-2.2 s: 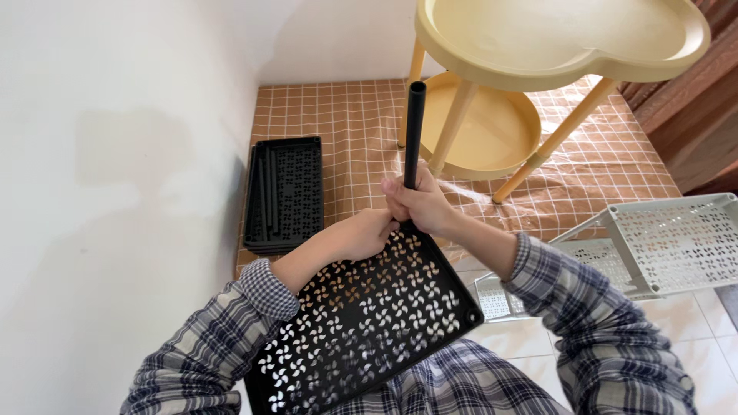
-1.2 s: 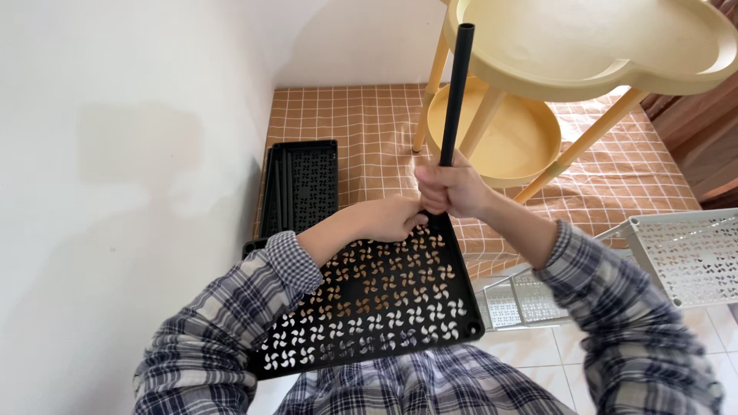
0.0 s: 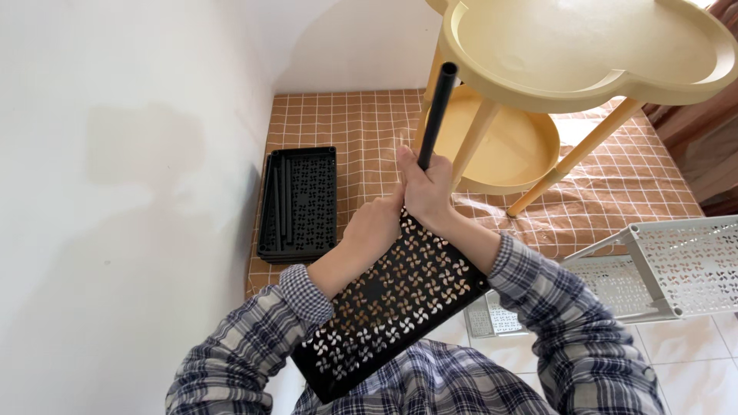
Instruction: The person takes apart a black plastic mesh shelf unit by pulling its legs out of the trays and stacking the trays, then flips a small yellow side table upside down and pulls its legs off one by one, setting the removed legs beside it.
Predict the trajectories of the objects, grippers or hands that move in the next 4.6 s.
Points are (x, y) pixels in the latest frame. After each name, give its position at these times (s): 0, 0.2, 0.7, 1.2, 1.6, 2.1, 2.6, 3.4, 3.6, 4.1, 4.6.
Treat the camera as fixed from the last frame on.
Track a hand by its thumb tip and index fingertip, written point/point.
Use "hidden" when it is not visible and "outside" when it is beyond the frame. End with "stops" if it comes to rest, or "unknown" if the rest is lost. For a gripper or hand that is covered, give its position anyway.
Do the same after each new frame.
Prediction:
black plastic mesh tray: (386, 297) (365, 319) (364, 309) (345, 324) (316, 325) (310, 301) (314, 252) (304, 205) (304, 212) (303, 212) (292, 205)
black plastic shelf leg: (434, 129) (451, 122) (409, 130) (356, 180) (280, 174) (260, 157) (260, 157) hidden hidden hidden hidden
left hand: (390, 216)/(403, 183) (391, 241)/(402, 225) (353, 226)/(353, 214) (288, 266)/(283, 260) (254, 277)/(255, 275) (247, 260)/(250, 263) (255, 208)/(248, 208) (264, 215)/(263, 198) (266, 221)/(264, 204) (266, 217)/(254, 203) (347, 157)/(340, 134)
right hand: (401, 153)/(405, 183) (409, 164)/(436, 176) (415, 169)/(408, 167) (375, 200)/(379, 198) (316, 210)/(318, 197) (312, 209)/(311, 204) (347, 221)/(346, 199) (338, 185)/(343, 172) (337, 193)/(342, 180) (347, 197)/(351, 182) (463, 201)/(462, 188)

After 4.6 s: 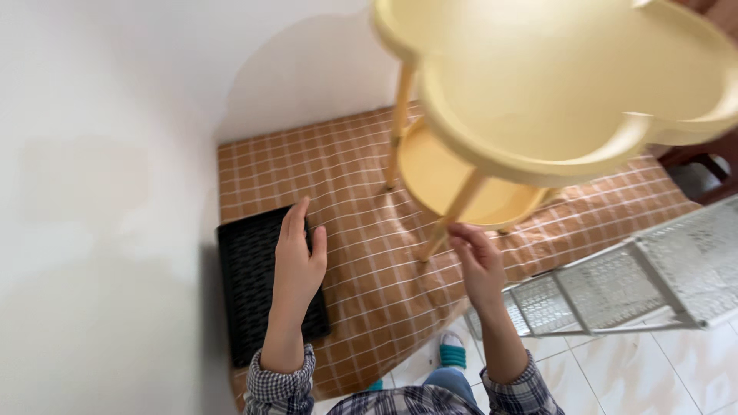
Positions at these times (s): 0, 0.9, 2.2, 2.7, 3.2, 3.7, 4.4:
yellow clover-shaped side table: (525, 127) (525, 127) (521, 87) (521, 79) (506, 73) (498, 94) (529, 91)
yellow table leg with black cap: (430, 244) hidden hidden hidden hidden (470, 238) (511, 232)
yellow table leg with black cap: (507, 215) (507, 215) (518, 227) (526, 225) (530, 227) (534, 226) hidden
left hand: (321, 226)/(306, 199) (680, 129)/(697, 62) (605, 115)/(631, 94) (606, 105)/(626, 91) (587, 101)/(610, 86) (558, 138)/(545, 124) (585, 121)/(582, 106)
right hand: (457, 241)/(452, 227) (731, 110)/(732, 77) (560, 111)/(559, 87) (571, 100)/(547, 80) (548, 99)/(527, 84) (631, 109)/(658, 87) outside/(696, 91)

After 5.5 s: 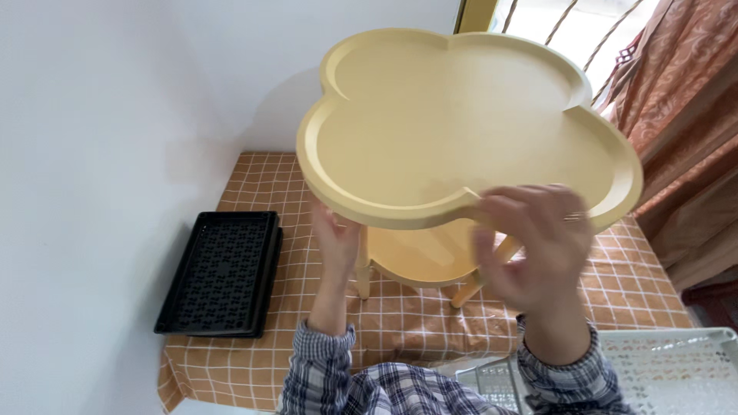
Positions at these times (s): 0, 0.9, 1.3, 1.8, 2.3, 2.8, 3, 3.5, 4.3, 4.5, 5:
yellow clover-shaped side table: (455, 161) (427, 147) (453, 147) (448, 159) (455, 159) (456, 155) (462, 166) (430, 147) (415, 134) (383, 145) (331, 178)
yellow table leg with black cap: (363, 284) hidden hidden (354, 269) (358, 265) (359, 268) (365, 275) (338, 260) (386, 294) (374, 312) (334, 345)
yellow table leg with black cap: (466, 293) hidden hidden hidden hidden hidden hidden hidden (485, 232) (459, 212) hidden
yellow table leg with black cap: hidden hidden hidden hidden hidden hidden hidden hidden (358, 243) (330, 256) (283, 304)
left hand: (359, 209)/(332, 186) (432, 217)/(423, 185) (437, 217)/(441, 206) (333, 190)/(346, 156) (361, 162)/(395, 138) (359, 145)/(389, 135) (323, 193)/(311, 128) (364, 182)/(383, 172) (355, 62)/(336, 68) (366, 75)/(324, 71) (325, 64)/(288, 71)
right hand: (484, 225)/(489, 207) (434, 238)/(428, 204) (488, 230)/(478, 210) (423, 219)/(432, 198) (420, 213)/(430, 193) (419, 223)/(428, 203) (418, 220)/(429, 201) (397, 214)/(409, 185) (378, 78)/(368, 94) (360, 81)/(352, 101) (313, 95)/(312, 102)

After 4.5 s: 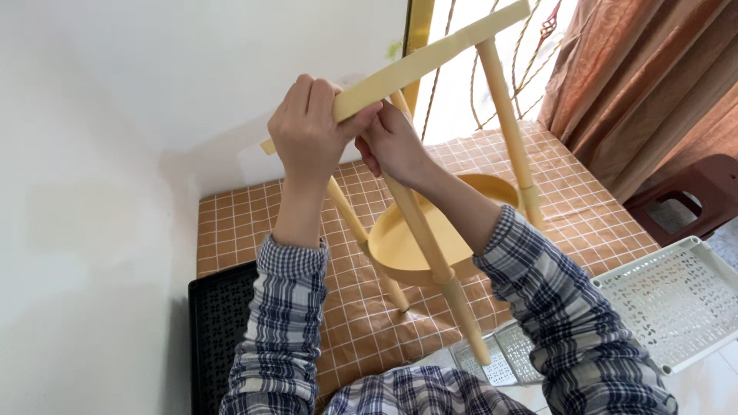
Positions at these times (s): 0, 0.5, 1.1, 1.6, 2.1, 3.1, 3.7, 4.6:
yellow clover-shaped side table: (429, 167) (377, 208) (375, 206) (368, 207) (347, 189) (386, 196) (340, 186) (340, 186)
yellow table leg with black cap: (467, 326) (427, 370) (415, 376) (429, 364) (456, 283) (362, 98) (246, 154) (257, 160)
yellow table leg with black cap: (534, 214) hidden hidden hidden (500, 204) (527, 155) (398, 146) (398, 146)
yellow table leg with black cap: (390, 286) (360, 346) (355, 349) (354, 349) (399, 322) (367, 33) (282, 73) (282, 73)
left hand: (384, 101)/(333, 104) (319, 95)/(278, 108) (316, 108)/(271, 116) (312, 91)/(271, 104) (245, 94)/(223, 117) (289, 261)/(305, 260) (263, 223)/(258, 213) (300, 210)/(291, 195)
right hand: (362, 105)/(353, 126) (311, 128)/(305, 134) (304, 130)/(298, 146) (320, 180)/(326, 158) (445, 298)/(452, 231) (349, 115)/(351, 124) (288, 168)/(268, 140) (242, 175)/(260, 181)

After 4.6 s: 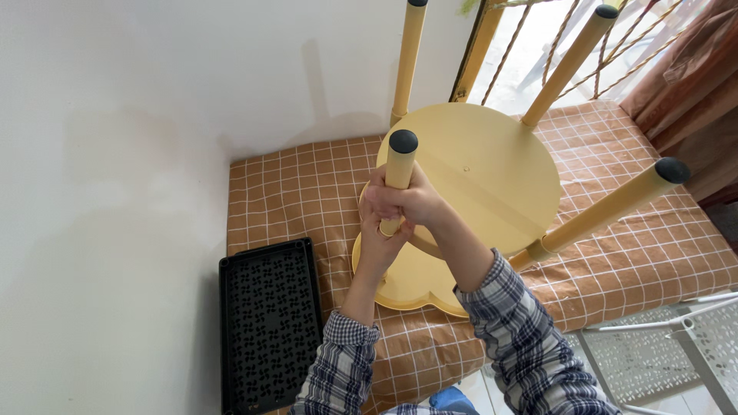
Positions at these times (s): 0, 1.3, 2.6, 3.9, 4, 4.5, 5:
yellow table leg with black cap: (398, 179) (525, 200) (370, 251) (377, 282) stops
yellow table leg with black cap: (611, 209) (611, 209) (611, 209) (611, 209) (611, 209) outside outside
left hand: (410, 224)/(399, 204) (429, 209)/(403, 204) (376, 274)/(367, 264) (569, 204)/(572, 184) (632, 198)/(639, 164) (644, 199)/(650, 144) (632, 208)/(628, 176)
right hand: (369, 191)/(389, 199) (506, 218)/(514, 175) (371, 263)/(376, 244) (675, 221)/(682, 212) (710, 200)/(721, 186) (667, 150)/(685, 127) (659, 149)/(659, 161)

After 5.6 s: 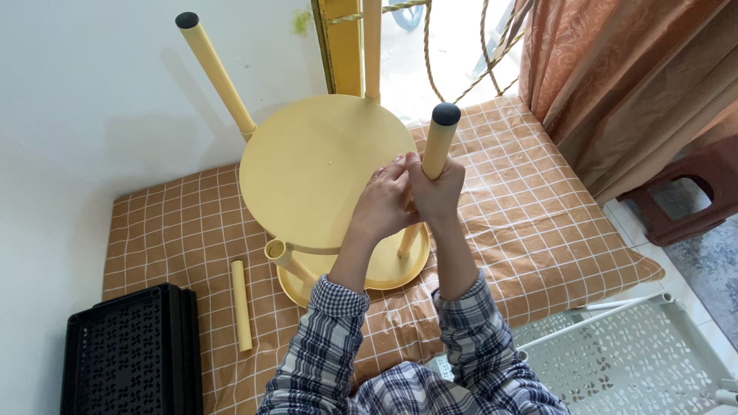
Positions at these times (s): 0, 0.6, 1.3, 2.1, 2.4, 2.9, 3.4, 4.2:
yellow table leg with black cap: (241, 305) (241, 305) (241, 305) (241, 305) (241, 305) (241, 291) (229, 275) (229, 275)
yellow table leg with black cap: (436, 150) (439, 153) (420, 132) (226, 252) (248, 284) (248, 289) (225, 287) hidden
left hand: (422, 218)/(416, 165) (422, 219)/(412, 171) (369, 193)/(377, 169) (248, 297)/(242, 275) (250, 317)/(237, 300) (249, 315)/(244, 298) (235, 289)/(223, 272) (268, 128)/(239, 106)
right hand: (411, 155)/(412, 166) (415, 180)/(405, 172) (385, 171)/(395, 131) (232, 285)/(236, 256) (252, 303)/(260, 284) (255, 312)/(258, 297) (239, 304)/(234, 293) (186, 64)/(223, 25)

